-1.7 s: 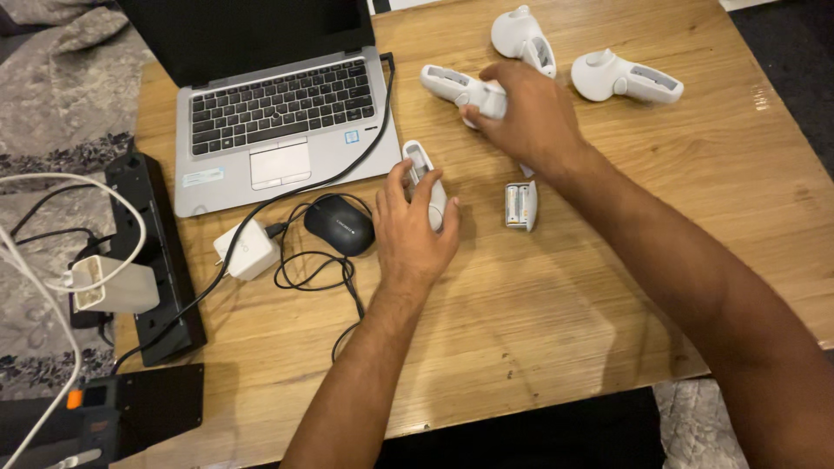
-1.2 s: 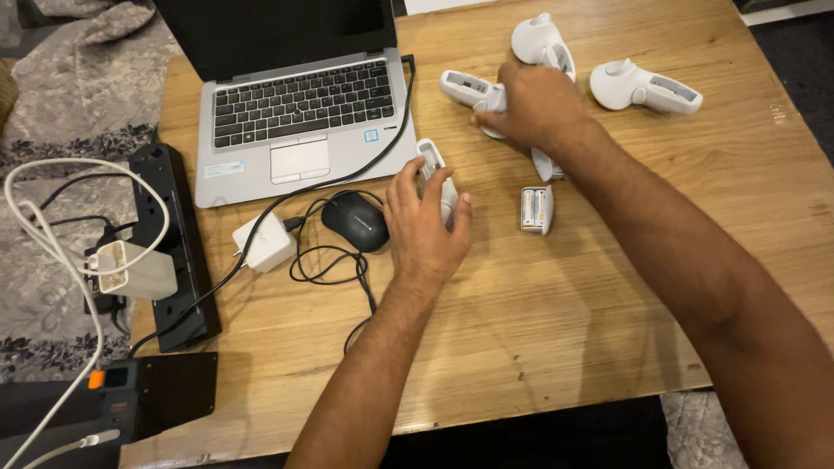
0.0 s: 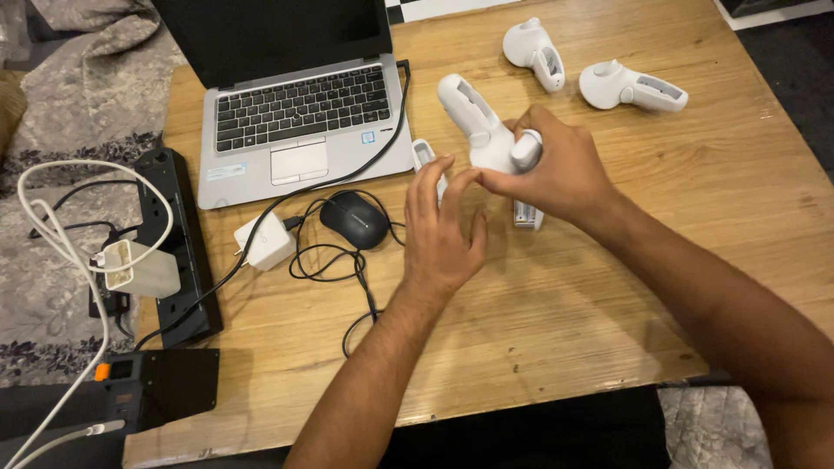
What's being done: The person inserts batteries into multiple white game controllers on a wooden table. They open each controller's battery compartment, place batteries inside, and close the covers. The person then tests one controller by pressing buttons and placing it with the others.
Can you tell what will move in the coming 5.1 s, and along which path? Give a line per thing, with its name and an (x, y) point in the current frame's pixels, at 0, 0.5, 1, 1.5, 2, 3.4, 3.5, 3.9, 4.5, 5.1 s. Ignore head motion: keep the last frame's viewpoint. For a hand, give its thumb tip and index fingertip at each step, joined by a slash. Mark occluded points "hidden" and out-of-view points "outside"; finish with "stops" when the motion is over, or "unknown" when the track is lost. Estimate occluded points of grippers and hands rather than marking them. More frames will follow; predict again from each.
white game controller: (480, 129) (488, 154) (484, 172) (494, 183) (487, 179) (492, 194) (493, 194) (493, 198) stops
white battery holder: (525, 150) (547, 175) (533, 194) (550, 163) (538, 150) (545, 148) (549, 146) (541, 154) (529, 172) (528, 177)
left hand: (482, 210)/(471, 168) (518, 237)/(498, 171) (508, 230)/(473, 156) (509, 233)/(482, 170) (494, 226)/(477, 182) (511, 221)/(489, 190) (511, 225)/(491, 191) (511, 227)/(494, 194) (508, 223)/(488, 192) (508, 235)/(493, 193)
right hand: (480, 177)/(515, 138) (499, 195)/(528, 182) (500, 208)/(517, 195) (564, 152)/(543, 143) (530, 175)/(533, 138) (546, 144)/(549, 125) (549, 142)/(552, 122) (542, 147)/(543, 126) (528, 164)/(528, 152) (525, 168)/(525, 157)

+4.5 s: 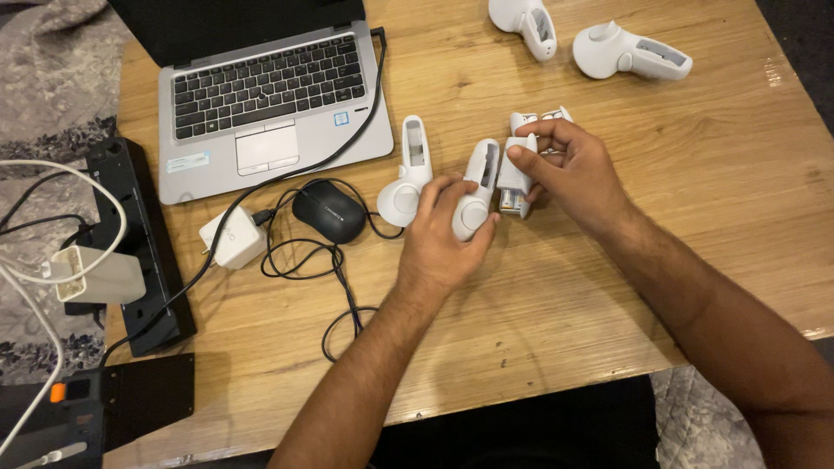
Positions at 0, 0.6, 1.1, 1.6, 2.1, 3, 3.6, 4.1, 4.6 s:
white game controller: (476, 190) (480, 196) (487, 199) (472, 173) (466, 172) (456, 170) stops
white battery holder: (516, 164) (515, 169) (522, 166) (530, 165) (557, 156) (622, 186) (605, 174) stops
white battery holder: (512, 201) (512, 201) (512, 201) (512, 201) (512, 201) (524, 179) (535, 183) (541, 197) (534, 202)
left hand: (496, 219)/(473, 186) (496, 232)/(478, 187) (501, 251)/(474, 184) (509, 218)/(451, 174) (508, 218)/(455, 176) (538, 215)/(535, 178) (556, 220)/(551, 189) (560, 211)/(563, 182) (535, 198)/(535, 169)
right hand: (516, 152)/(516, 137) (513, 157)/(514, 143) (519, 150)/(520, 135) (527, 148)/(525, 131) (545, 138)/(544, 121) (591, 173)/(593, 162) (581, 158)/(599, 143) (623, 79)/(661, 38) (628, 82)/(649, 60)

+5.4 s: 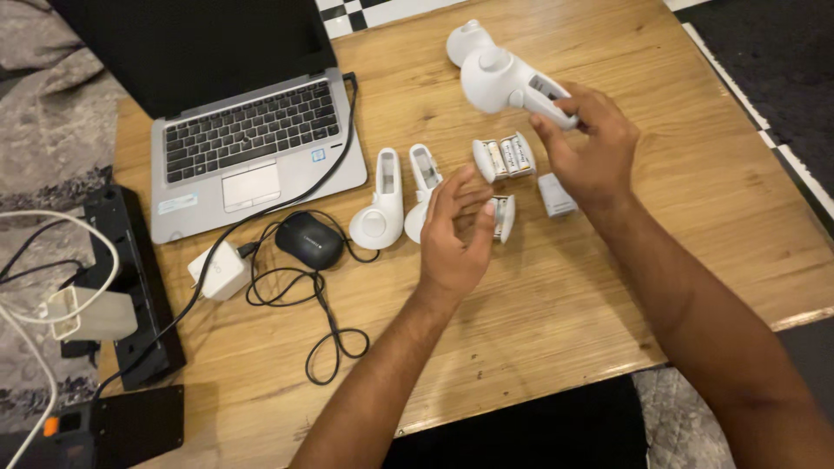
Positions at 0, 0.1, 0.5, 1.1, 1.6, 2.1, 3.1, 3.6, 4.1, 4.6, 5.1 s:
white game controller: (513, 87) (493, 98) (432, 170) (391, 169) (398, 170) (400, 171) (429, 170) (424, 170) (428, 171) (426, 173) (478, 191)
white battery holder: (502, 218) (502, 218) (502, 218) (502, 218) (491, 220) (478, 196) (466, 194) (462, 195) (459, 200) (458, 206) (499, 227)
left hand: (490, 207)/(469, 167) (491, 209)/(464, 165) (453, 195)/(454, 175) (398, 182)/(404, 159) (405, 184)/(407, 161) (408, 189)/(410, 163) (445, 197)/(431, 167) (443, 193)/(433, 168) (469, 199)/(442, 162) (457, 192)/(436, 152) (493, 210)/(482, 176)
right hand: (534, 118)/(556, 104) (517, 133)/(536, 118) (467, 199)/(482, 183) (500, 171)/(509, 157) (478, 242)/(487, 197) (472, 211)/(464, 169) (470, 208)/(477, 175) (476, 187)/(461, 169) (475, 190)/(455, 172) (469, 194)/(456, 168) (485, 171)/(472, 149)

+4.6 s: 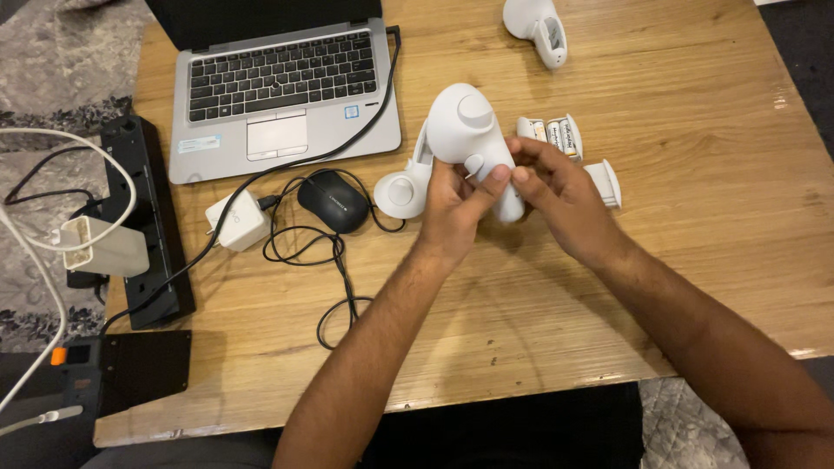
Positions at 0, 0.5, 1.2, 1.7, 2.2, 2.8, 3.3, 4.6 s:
white game controller: (474, 145) (529, 170) (523, 136) (606, 82) (628, 79) (627, 80) (629, 76) (630, 83)
white battery holder: (502, 184) (543, 211) (533, 175) (607, 119) (627, 113) hidden hidden hidden
white battery holder: (563, 135) (563, 135) (563, 135) (563, 135) (563, 135) (563, 135) (563, 135) (581, 121)
left hand: (504, 169)/(486, 124) (540, 193)/(528, 155) (545, 203)/(528, 156) (545, 205)/(539, 160) (537, 195)/(530, 155) (534, 195)/(528, 154) (531, 193)/(524, 152) (505, 198)/(471, 152)
right hand: (517, 172)/(503, 144) (537, 150)/(524, 125) (533, 152)/(524, 131) (613, 92)/(603, 88) (620, 95)/(636, 83) (645, 85)/(652, 82) (637, 93)/(648, 79) (572, 124)/(591, 100)

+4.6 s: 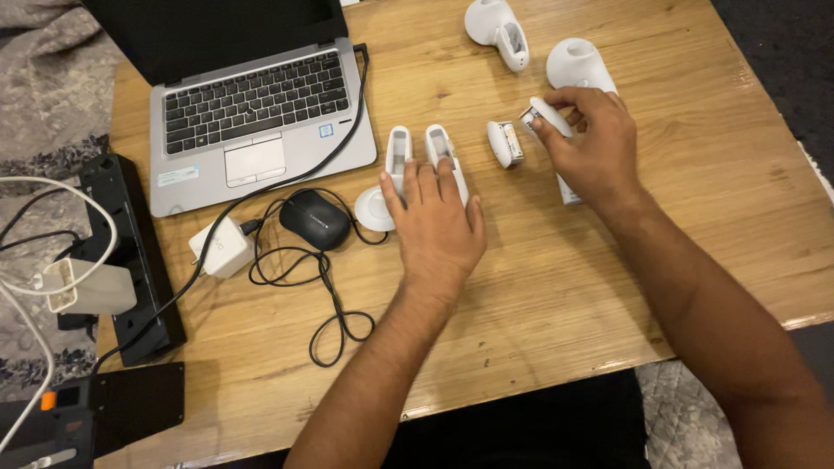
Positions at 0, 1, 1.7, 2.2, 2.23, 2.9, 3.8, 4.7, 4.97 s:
white game controller: (444, 167) (475, 187) (484, 208) (484, 208) (484, 208) (484, 208) (481, 198) (493, 197) (494, 197)
white battery holder: (543, 120) (506, 153) (496, 167) (483, 162) (482, 161) (482, 160) (488, 157) (478, 161) (482, 162)
left hand: (478, 201)/(441, 158) (494, 189)/(455, 151) (485, 185)/(478, 139) (471, 176)/(467, 148) (470, 175)/(465, 148) (474, 179)/(466, 151) (474, 185)/(457, 152) (508, 200)/(466, 166) (510, 200)/(466, 166)
right hand: (536, 123)/(552, 99) (510, 143)/(508, 126) (511, 151)/(492, 140) (518, 149)/(491, 138) (515, 154)/(490, 137) (497, 179)/(486, 136) (503, 158)/(497, 123) (492, 168)/(488, 131) (498, 166)/(495, 133)

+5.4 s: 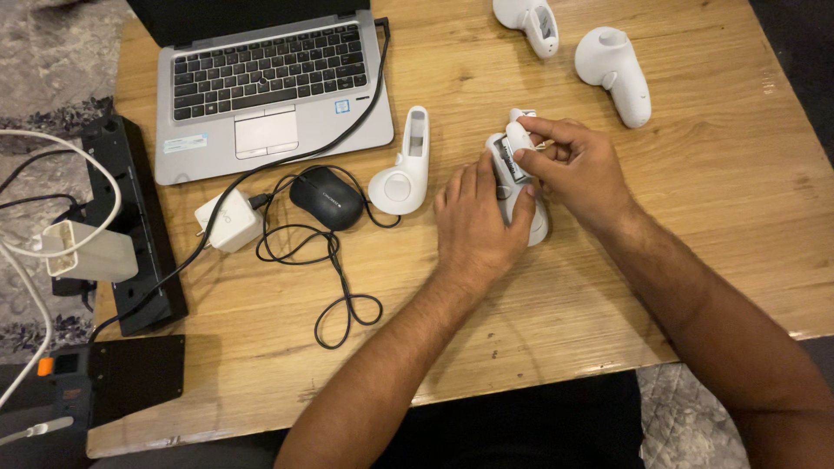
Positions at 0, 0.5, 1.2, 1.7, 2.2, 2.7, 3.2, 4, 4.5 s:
white game controller: (516, 190) (517, 185) (509, 177) (496, 182) (496, 182) (498, 184) (505, 178) (615, 105) (593, 135)
white battery holder: (515, 151) (512, 157) (509, 153) (487, 148) (487, 148) (487, 151) (498, 146) (621, 69) (590, 106)
left hand: (531, 194)/(486, 154) (555, 213)/(495, 157) (532, 206)/(492, 145) (485, 156)/(474, 128) (488, 159)/(474, 129) (486, 160)/(472, 132) (490, 166)/(474, 132) (504, 171)/(491, 135) (503, 173)/(491, 135)
right hand: (518, 155)/(516, 123) (514, 158)/(513, 132) (507, 163)/(511, 154) (503, 164)/(491, 131) (503, 166)/(493, 133) (499, 166)/(489, 133) (496, 182)/(504, 122) (607, 99)/(643, 69) (588, 131)/(611, 114)

